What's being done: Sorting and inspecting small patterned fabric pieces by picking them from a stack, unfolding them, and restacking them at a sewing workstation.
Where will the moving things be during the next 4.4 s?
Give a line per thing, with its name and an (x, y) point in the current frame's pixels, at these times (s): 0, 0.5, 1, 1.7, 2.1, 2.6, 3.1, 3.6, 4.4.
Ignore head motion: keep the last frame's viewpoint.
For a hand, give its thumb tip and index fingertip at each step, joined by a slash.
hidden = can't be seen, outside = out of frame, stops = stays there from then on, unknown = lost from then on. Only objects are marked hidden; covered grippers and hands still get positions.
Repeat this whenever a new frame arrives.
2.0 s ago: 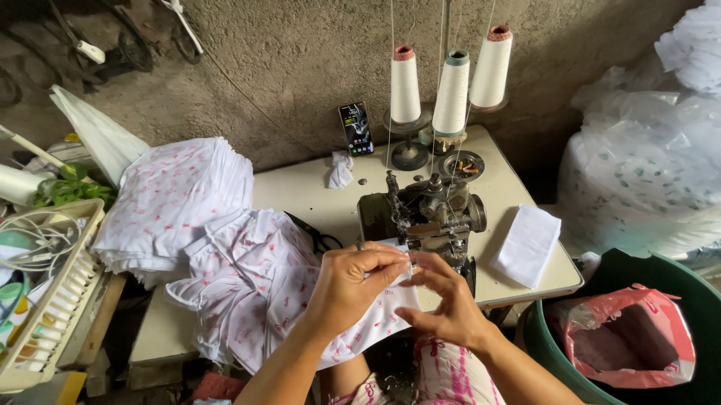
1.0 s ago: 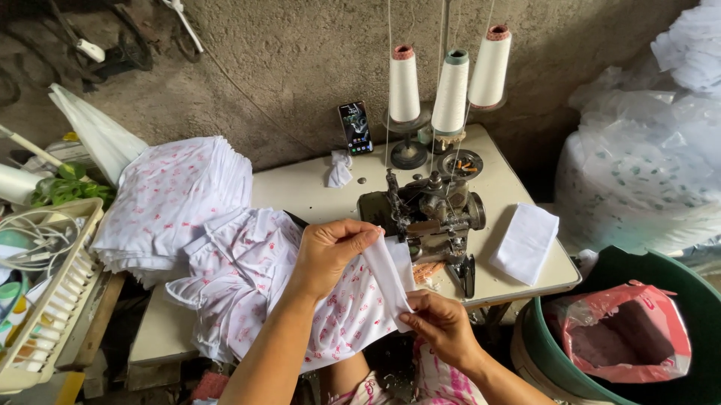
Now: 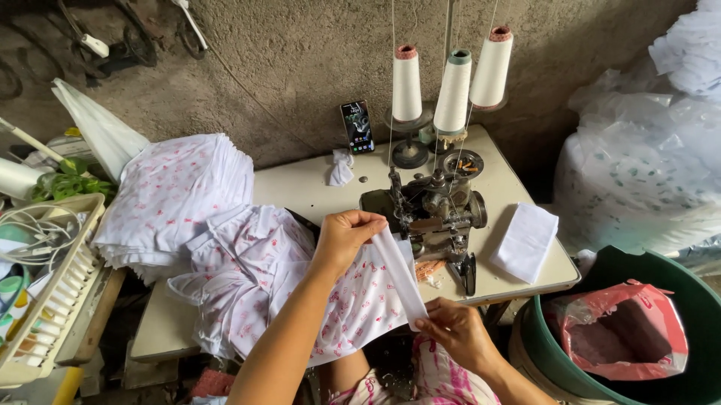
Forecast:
pink-patterned white garment piece: (351, 306) (328, 295) (321, 292) (321, 295) (323, 292) (324, 288) (330, 281) (331, 282) (329, 271)
white fabric cuff strip: (400, 276) (411, 294) (415, 297) (415, 295) (405, 276) (406, 270) (407, 260) (395, 234) (384, 220)
left hand: (385, 225)/(385, 220) (398, 239)/(393, 228) (402, 240)/(394, 232) (387, 273)/(407, 243) (406, 272)/(409, 251) (399, 271)/(411, 252) (405, 277)/(413, 255) (404, 269)/(408, 266) (413, 260)/(412, 257)
right hand: (417, 323)/(415, 327) (421, 345)/(422, 352) (427, 348)/(442, 362) (423, 339)/(424, 321) (425, 287)/(415, 278) (420, 269)/(410, 258) (420, 266)/(412, 258) (418, 266)/(411, 262) (425, 263)/(416, 262)

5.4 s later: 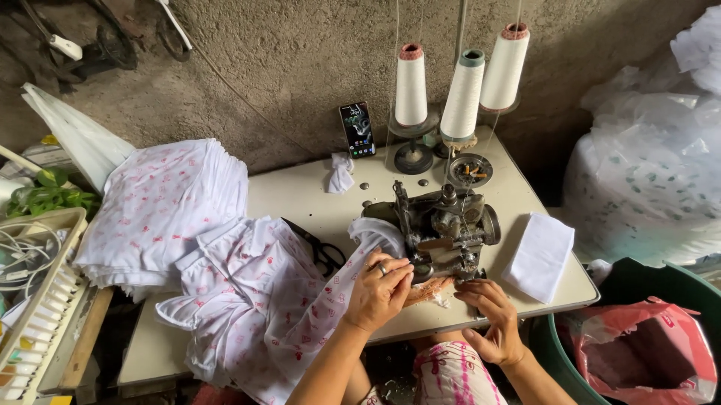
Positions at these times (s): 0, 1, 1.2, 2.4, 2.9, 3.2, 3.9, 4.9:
pink-patterned white garment piece: (324, 315) (328, 327) (352, 319) (397, 398) (385, 321) (333, 323) (341, 319) (345, 322)
white fabric cuff strip: (379, 231) (434, 276) (418, 322) (438, 361) hidden hidden hidden hidden
left hand: (412, 272)/(414, 266) (434, 282)/(434, 268) (331, 308)/(326, 293) (308, 393)/(308, 379) (400, 242)/(393, 250) (408, 271)/(406, 267) (443, 293)/(421, 258) (514, 278)/(512, 266)
right hand: (465, 330)/(453, 298) (417, 316)/(414, 283) (407, 335)/(402, 334) (427, 364)/(421, 358) (453, 329)/(409, 316) (406, 342)/(398, 348) (444, 343)/(431, 332) (524, 276)/(524, 275)

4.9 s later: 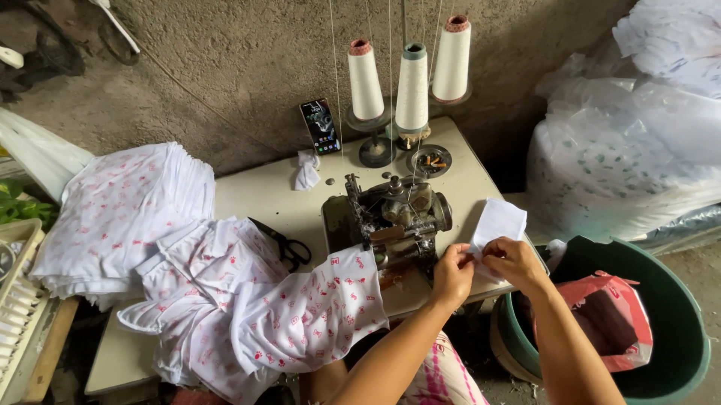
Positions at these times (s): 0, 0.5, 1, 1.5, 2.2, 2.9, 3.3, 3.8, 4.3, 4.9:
pink-patterned white garment piece: (315, 309) (315, 309) (315, 309) (315, 309) (315, 309) (315, 309) (315, 309) (315, 309) (315, 309) (291, 320)
white fabric cuff strip: (498, 233) (511, 233) (618, 274) (492, 303) (442, 308) (353, 327) (357, 323) (369, 344) (368, 313) (376, 317)
left hand: (475, 262)/(473, 251) (470, 261)/(471, 258) (421, 279)/(436, 265) (270, 321)/(325, 286) (294, 329)/(321, 336) (356, 306)/(367, 310) (318, 286)/(322, 287) (354, 292)/(345, 294) (344, 258)/(344, 250) (359, 259)/(353, 249)
right hand: (484, 259)/(484, 259) (552, 231)/(551, 229) (636, 272)/(643, 263) (509, 288)/(514, 273) (461, 293)/(451, 282) (379, 342)/(365, 296) (405, 341)/(400, 341) outside/(410, 399) (409, 361)/(400, 362) (403, 370)/(409, 381)

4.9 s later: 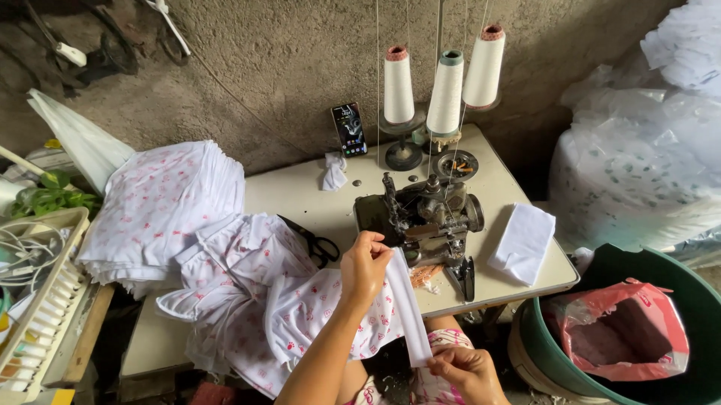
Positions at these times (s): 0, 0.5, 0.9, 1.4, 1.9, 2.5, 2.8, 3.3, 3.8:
pink-patterned white garment piece: (321, 309) (324, 311) (325, 307) (325, 298) (330, 295) (326, 298) (328, 297) (324, 300) (319, 297)
white fabric cuff strip: (408, 306) (408, 312) (412, 305) (406, 290) (401, 268) (390, 243) (386, 232) (382, 226) (373, 221)
left hand: (389, 251)/(383, 242) (403, 269)/(393, 252) (385, 285)/(404, 251) (405, 289)/(410, 270) (408, 289)/(407, 264) (404, 274)/(407, 256) (405, 272)/(407, 261) (408, 271)/(407, 260) (404, 264)/(407, 254)
right hand: (430, 363)/(435, 374) (421, 369)/(421, 347) (425, 356)/(422, 337) (420, 276)/(408, 262) (422, 275)/(408, 264) (417, 276)/(406, 269) (419, 274)/(407, 264) (419, 278)/(407, 271) (436, 295)/(434, 271)

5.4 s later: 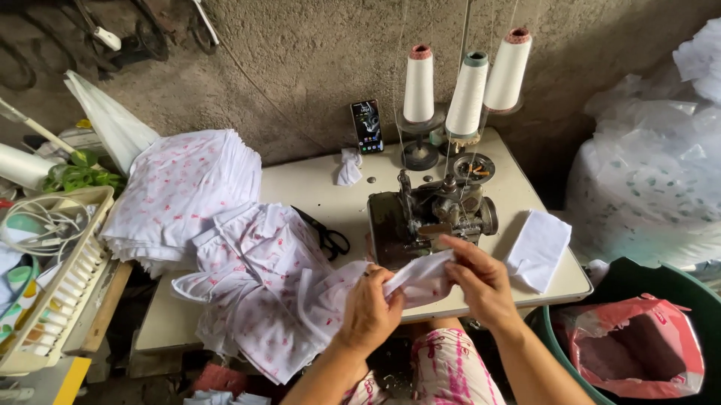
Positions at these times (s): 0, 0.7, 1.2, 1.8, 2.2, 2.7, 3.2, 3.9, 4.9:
pink-patterned white garment piece: (340, 292) (399, 338) (442, 310) (395, 312) (372, 297) (356, 298) (366, 294) (405, 314) (422, 324)
white fabric cuff strip: (419, 270) (415, 281) (431, 285) hidden hidden hidden hidden hidden hidden
left hand: (394, 283)/(390, 279) (368, 301)/(358, 291) (458, 386)/(458, 371) (411, 251)/(411, 241) (380, 244)/(377, 239) (349, 236)/(347, 231) (354, 237)/(352, 231) (410, 240)/(409, 237) (409, 269)/(416, 244)
right hand: (452, 266)/(444, 245) (481, 267)/(481, 258) (430, 261)/(434, 254) (412, 307)/(419, 294) (398, 313)/(401, 293) (400, 305)/(396, 296) (406, 304)/(407, 296) (414, 359)/(420, 359) (442, 358)/(441, 359)

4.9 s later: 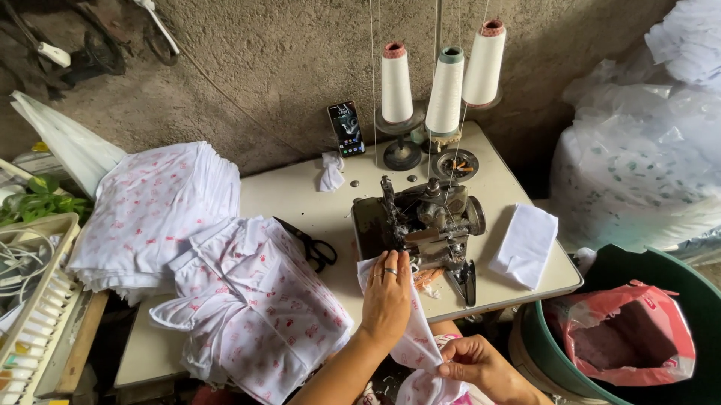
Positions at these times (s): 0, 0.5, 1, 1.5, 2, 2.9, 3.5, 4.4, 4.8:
pink-patterned white garment piece: (415, 335) (411, 327) (404, 316) (401, 319) (404, 308) (403, 287) (382, 273) (393, 283) (394, 285)
left hand: (398, 278)/(403, 251) (408, 270)/(408, 252) (409, 278)/(404, 259) (409, 277)/(406, 264) (406, 270)/(399, 254) (393, 333)/(395, 320) (395, 335)/(398, 322) (461, 371)/(463, 364) outside
right hand: (438, 370)/(437, 371) (428, 359)/(426, 362) (419, 333)/(417, 334) (415, 305)/(410, 307) (412, 281)/(408, 286) (480, 322)/(465, 302) (424, 310)/(424, 294) (465, 358)/(461, 354) (468, 361)/(465, 356)

